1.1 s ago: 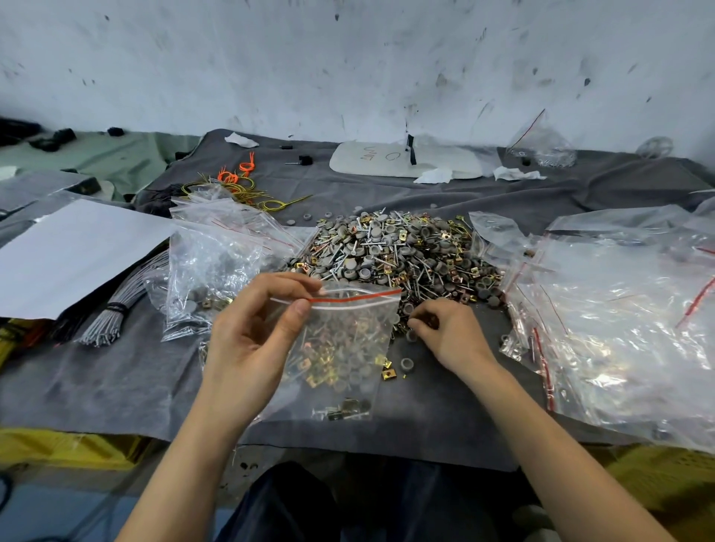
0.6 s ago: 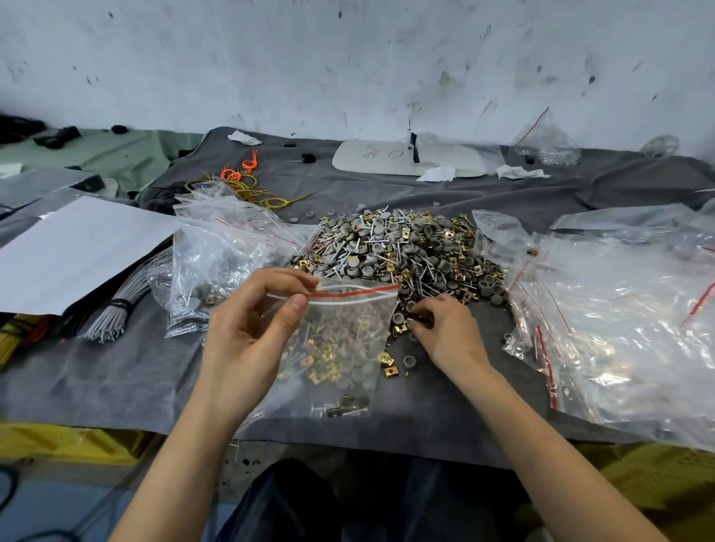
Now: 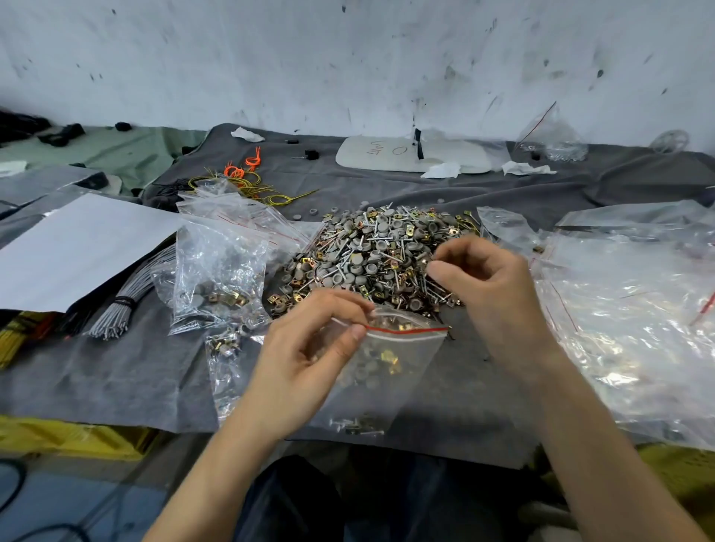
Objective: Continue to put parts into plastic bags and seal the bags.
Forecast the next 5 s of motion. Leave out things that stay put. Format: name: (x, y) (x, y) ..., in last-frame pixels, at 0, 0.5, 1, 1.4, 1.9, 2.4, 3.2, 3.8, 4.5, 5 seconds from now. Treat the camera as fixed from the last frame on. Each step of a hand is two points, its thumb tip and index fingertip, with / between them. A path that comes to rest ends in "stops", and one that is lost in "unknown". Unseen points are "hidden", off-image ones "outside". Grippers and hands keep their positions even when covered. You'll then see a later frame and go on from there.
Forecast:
clear zip bag with red seal: (374, 374) (385, 367) (392, 390) (392, 385) (384, 396) (383, 389) (386, 392) (374, 389) (360, 391) (351, 393)
small grey round cap: hidden hidden (433, 290) (378, 428) hidden hidden hidden hidden hidden hidden
left hand: (362, 320)/(367, 327) (364, 311)/(366, 314) (381, 336)/(384, 344) (368, 335)/(376, 337) (380, 345)/(382, 350) (369, 339)/(374, 344) (368, 338)/(372, 344) (352, 334)/(358, 341) (336, 343)/(343, 348) (328, 343)/(334, 347)
right hand: (420, 269)/(428, 265) (413, 333)/(411, 325) (428, 294)/(431, 276) (427, 302)/(425, 294) (405, 309)/(410, 303) (397, 319)/(399, 314) (428, 289)/(422, 282) (399, 280)/(406, 269) (348, 310)/(342, 301) (348, 275)/(345, 271)

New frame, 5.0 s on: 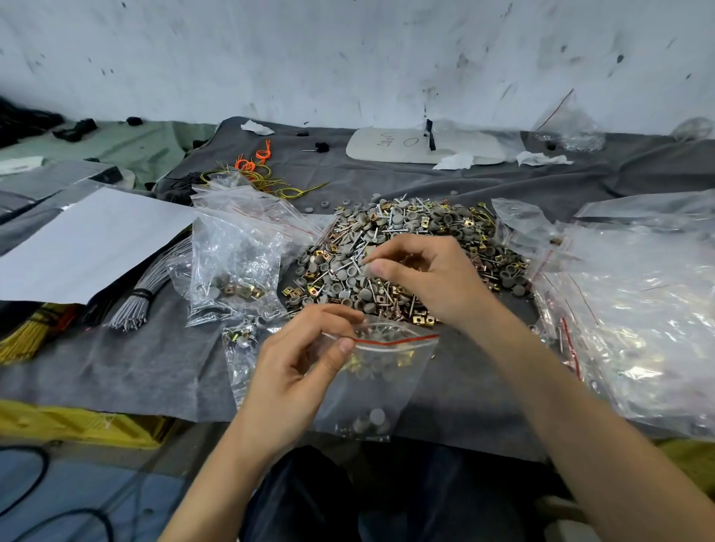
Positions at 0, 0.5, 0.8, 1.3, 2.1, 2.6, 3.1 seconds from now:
clear zip bag with red seal: (372, 384) (379, 380) (372, 378) (388, 379) (419, 390) (433, 414) (433, 422)
left hand: (349, 334)/(354, 339) (353, 331)/(362, 333) (348, 327)/(356, 329) (372, 323)/(378, 330) (392, 346)/(364, 259) (423, 376)/(405, 296) (442, 386)/(432, 391)
right hand: (366, 266)/(364, 262) (366, 282)/(364, 280) (360, 304)/(365, 297) (390, 327)/(390, 314) (467, 353)/(475, 350) (445, 377)/(454, 378) (434, 390)/(436, 389)

